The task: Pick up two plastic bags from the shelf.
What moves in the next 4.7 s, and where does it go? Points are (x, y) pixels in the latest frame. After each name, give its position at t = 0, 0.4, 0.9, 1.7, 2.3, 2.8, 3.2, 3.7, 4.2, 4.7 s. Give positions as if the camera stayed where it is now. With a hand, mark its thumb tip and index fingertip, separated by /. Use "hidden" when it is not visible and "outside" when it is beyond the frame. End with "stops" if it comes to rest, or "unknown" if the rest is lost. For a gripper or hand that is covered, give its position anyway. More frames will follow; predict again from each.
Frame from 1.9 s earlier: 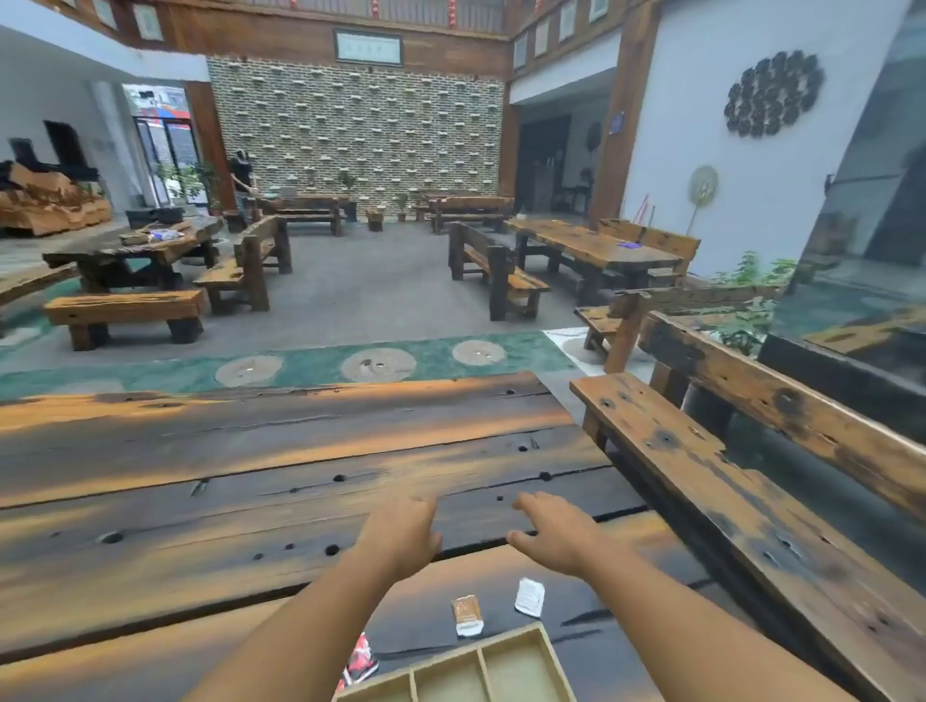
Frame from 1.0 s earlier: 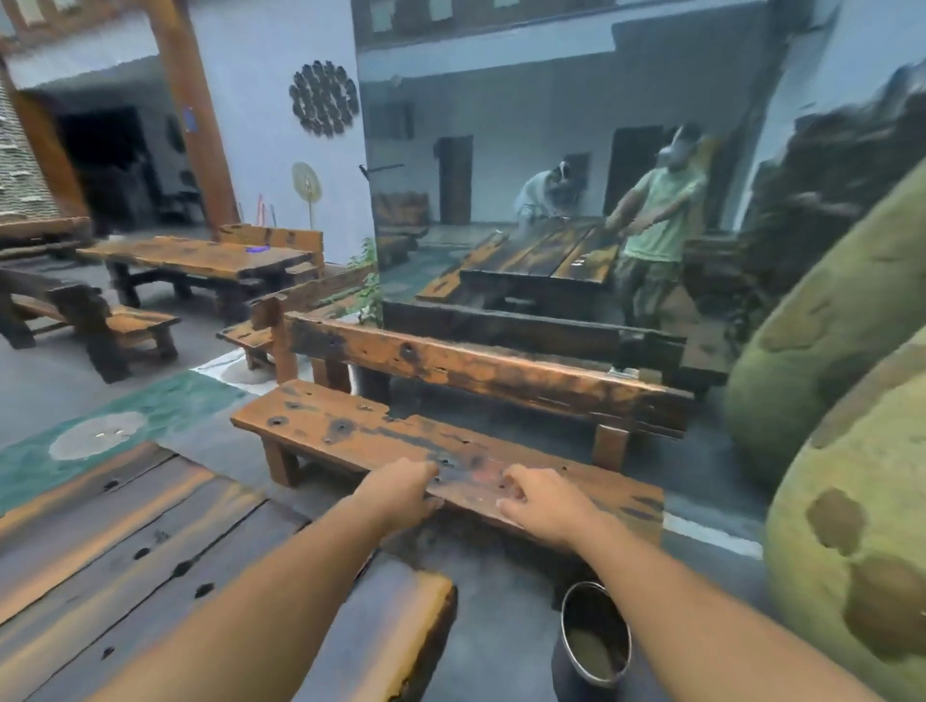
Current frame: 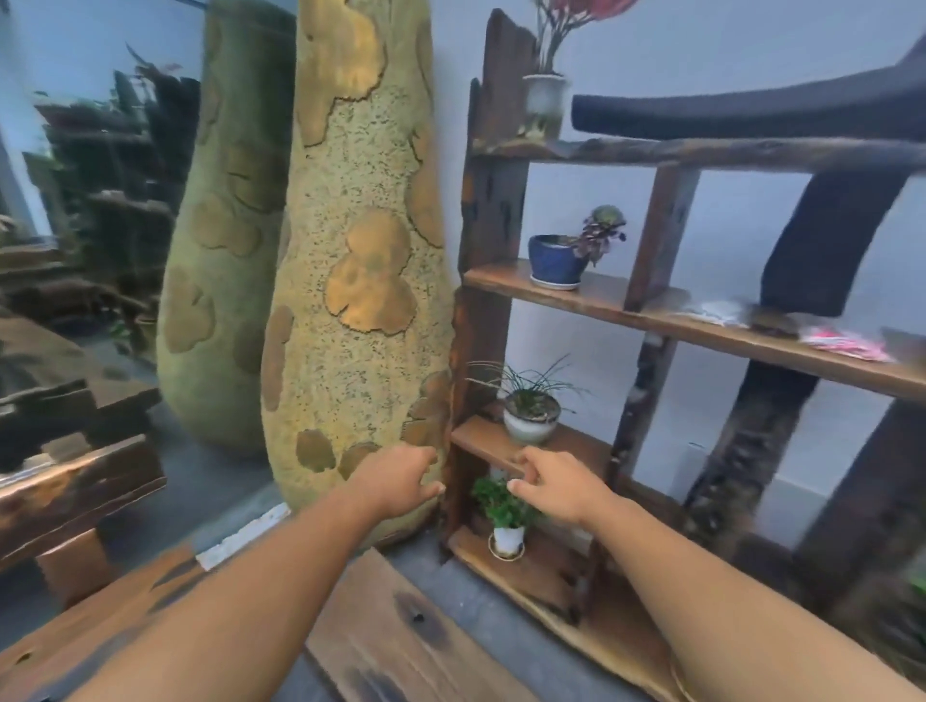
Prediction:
clear zip bag for white packets: (715, 311) (715, 311) (715, 311) (715, 311) (715, 321) (713, 326) (709, 330) (730, 305) (738, 295) (719, 326)
clear zip bag of red packets: (843, 343) (843, 343) (843, 343) (843, 343) (845, 352) (844, 362) (846, 350) (848, 325) (845, 327) (857, 363)
bunch of small white and brown packets: (715, 313) (715, 313) (715, 313) (715, 313) (714, 324) (709, 329) (709, 333) (727, 314) (733, 308) (711, 342)
left hand: (442, 484)/(426, 465) (587, 434)/(577, 417) (719, 385)/(704, 372) (730, 306)/(728, 296) (735, 294)/(730, 293) (742, 291)/(731, 300) (743, 298)/(728, 301) (757, 267)/(752, 266) (768, 256)/(759, 249) (754, 294)/(753, 286)
right hand: (509, 481)/(518, 464) (660, 441)/(666, 429) (792, 397)/(795, 389) (827, 308)/(835, 300) (815, 308)/(822, 306) (811, 316)/(817, 314) (826, 302)/(830, 310) (839, 269)/(845, 275) (861, 260)/(869, 262) (829, 279)/(852, 292)

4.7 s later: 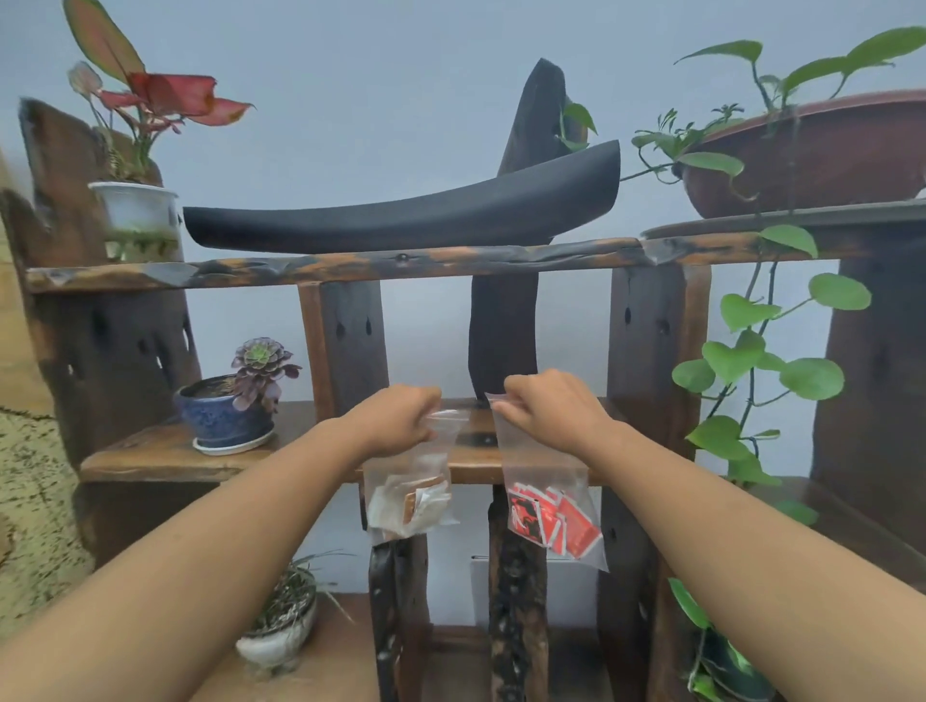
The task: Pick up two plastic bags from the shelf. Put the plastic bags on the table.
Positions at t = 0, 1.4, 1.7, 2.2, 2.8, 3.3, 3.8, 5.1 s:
clear zip bag of red packets: (550, 492) outside hidden hidden hidden hidden hidden hidden

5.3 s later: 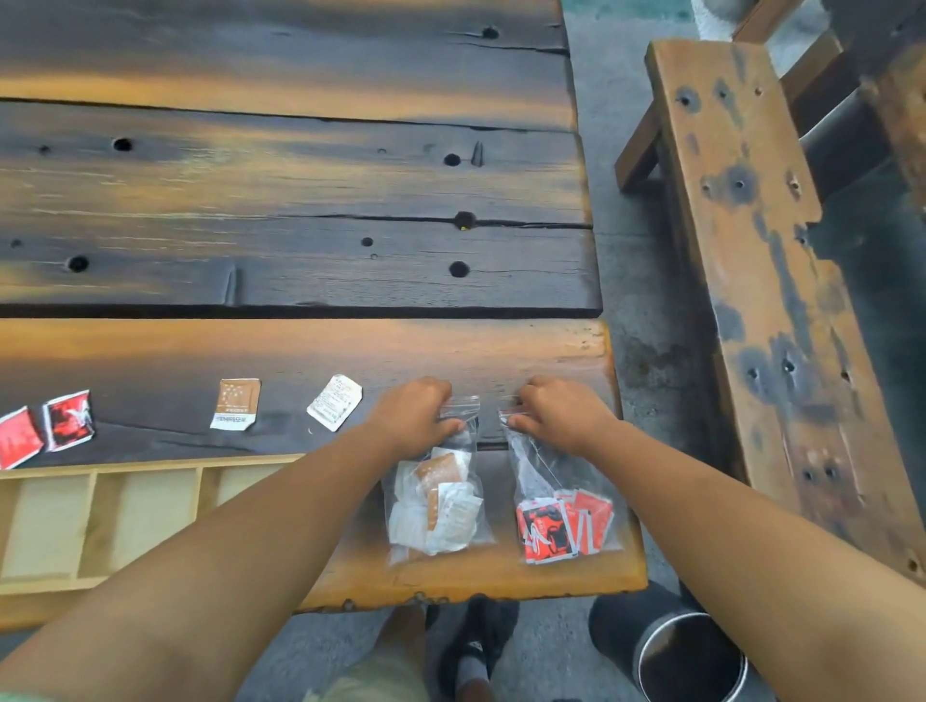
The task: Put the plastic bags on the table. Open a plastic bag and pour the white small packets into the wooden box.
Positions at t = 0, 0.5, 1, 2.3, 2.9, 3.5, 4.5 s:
clear zip bag for white packets: (437, 486) (435, 495) (432, 499) (291, 535) (49, 564) outside outside
clear zip bag of red packets: (561, 495) (562, 488) (564, 474) stops
bunch of small white and brown packets: (435, 505) (436, 515) (435, 525) (291, 565) (57, 602) outside outside
left hand: (463, 419)/(443, 404) (463, 433)/(451, 391) (411, 529)/(382, 488) (290, 596)/(252, 512) (40, 632)/outside outside outside
right hand: (506, 417)/(523, 405) (514, 422)/(525, 397) (464, 526)/(477, 483) (313, 561)/(326, 532) (56, 496)/(98, 480) outside outside

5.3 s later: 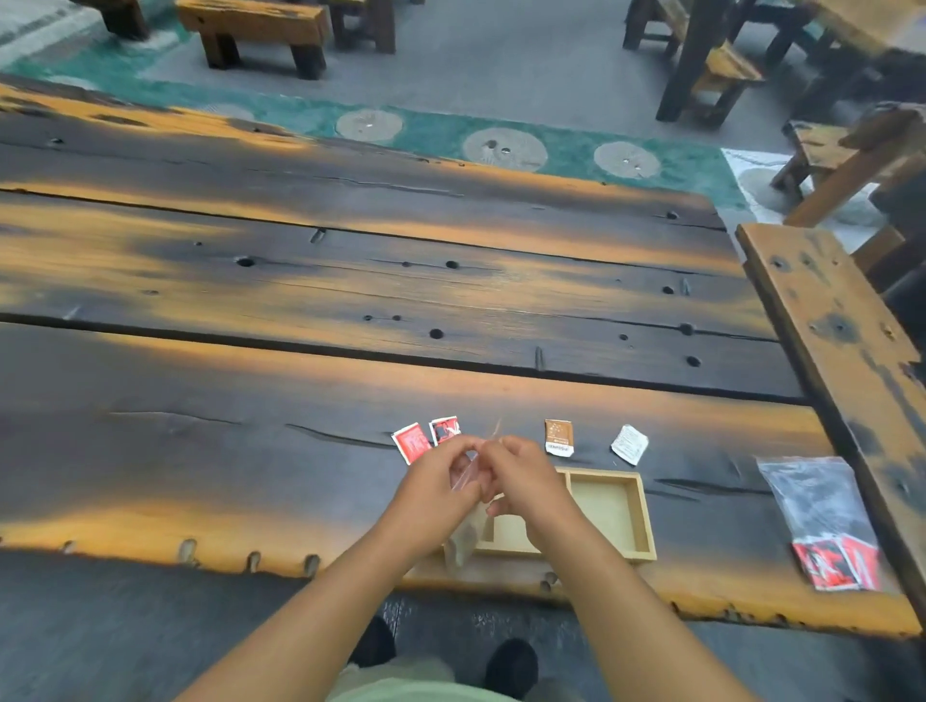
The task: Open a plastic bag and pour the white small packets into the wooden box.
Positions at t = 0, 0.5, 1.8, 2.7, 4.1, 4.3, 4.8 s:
clear zip bag for white packets: (469, 499) (464, 508) (466, 494) (472, 421) (463, 474) (456, 501) (466, 550)
bunch of small white and brown packets: (463, 538) (453, 536) (463, 504) (442, 484) (463, 514) (458, 540) (467, 587)
left hand: (488, 478)/(501, 451) (463, 480)/(489, 468) (431, 464)/(413, 477) (498, 445)/(478, 391) (456, 397)/(497, 420) (446, 421)/(488, 446) (450, 478)/(494, 506)
right hand: (480, 449)/(474, 466) (484, 469)/(477, 482) (519, 467)/(517, 485) (539, 389)/(540, 406) (478, 489)/(468, 489) (470, 515)/(460, 516) (478, 562)/(468, 572)

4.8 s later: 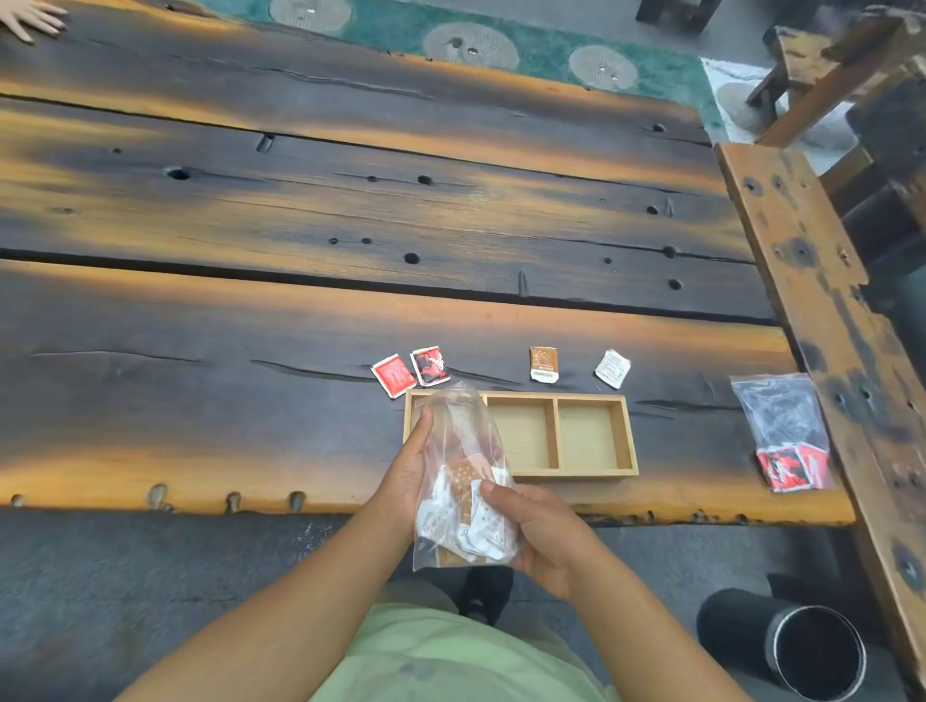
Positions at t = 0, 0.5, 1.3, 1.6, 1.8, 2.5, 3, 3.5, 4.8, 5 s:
clear zip bag for white packets: (462, 478) (458, 474) (457, 464) (457, 461) (457, 462) (461, 453) (469, 445) (567, 430) (696, 435) (687, 434)
bunch of small white and brown packets: (464, 512) (457, 492) (458, 453) (455, 447) (447, 426) hidden hidden (439, 439) stops
left hand: (440, 409)/(486, 434) (432, 413)/(475, 440) (423, 405)/(475, 420) (420, 399)/(469, 420) (420, 406)/(472, 421) (422, 398)/(482, 421) (441, 356)/(481, 380) (529, 335)/(568, 353) (672, 374)/(666, 378) (661, 378)/(656, 380)
right hand: (476, 489)/(464, 499) (476, 479)/(460, 488) (474, 466)/(460, 476) (477, 460)/(464, 472) (480, 459)/(469, 471) (488, 461)/(476, 472) (496, 472)/(483, 479) (599, 469)/(592, 471) (725, 473)/(749, 485) (717, 468)/(737, 479)

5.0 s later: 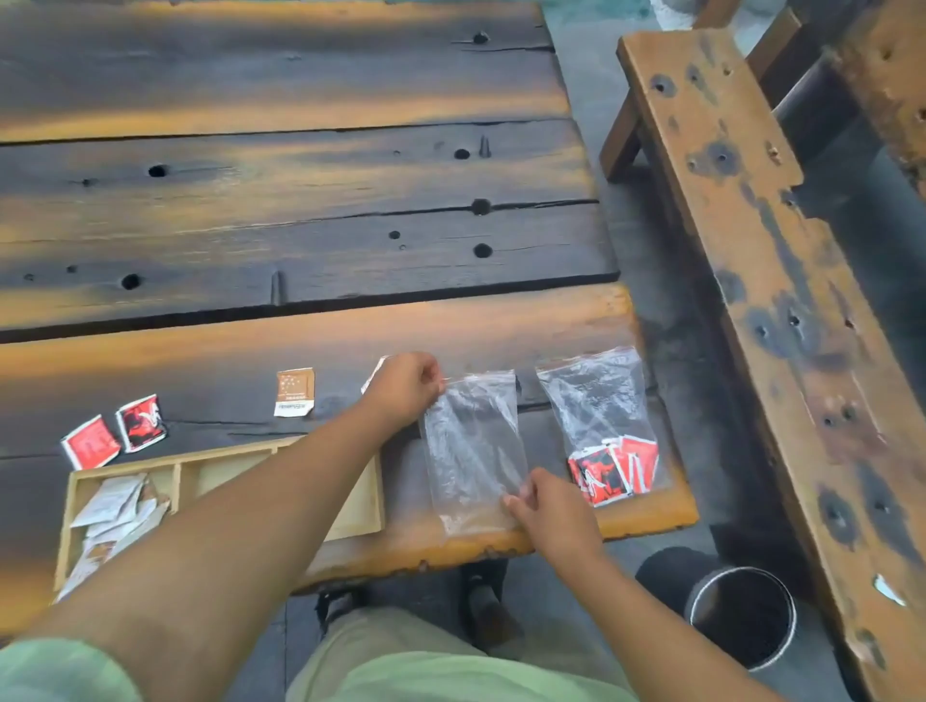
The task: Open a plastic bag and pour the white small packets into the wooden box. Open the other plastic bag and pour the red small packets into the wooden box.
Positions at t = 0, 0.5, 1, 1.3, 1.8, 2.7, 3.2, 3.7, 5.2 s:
clear zip bag of red packets: (602, 427) (602, 427) (602, 427) (601, 427) (620, 416) (294, 467) (250, 499) (205, 524) (206, 489)
left hand: (440, 385)/(435, 389) (451, 386)/(437, 383) (529, 397)/(523, 392) (585, 420)/(551, 409) (617, 401)/(607, 408) (280, 451)/(289, 402) (247, 497)/(244, 425) (148, 491)/(210, 444) (171, 454)/(166, 488)
right hand: (507, 492)/(529, 502) (508, 488)/(536, 485) (619, 426)/(623, 421) (633, 413)/(648, 400) (649, 416)/(660, 435) (357, 403)/(371, 417) (257, 447)/(250, 462) (221, 470)/(226, 496) (230, 442)/(252, 478)

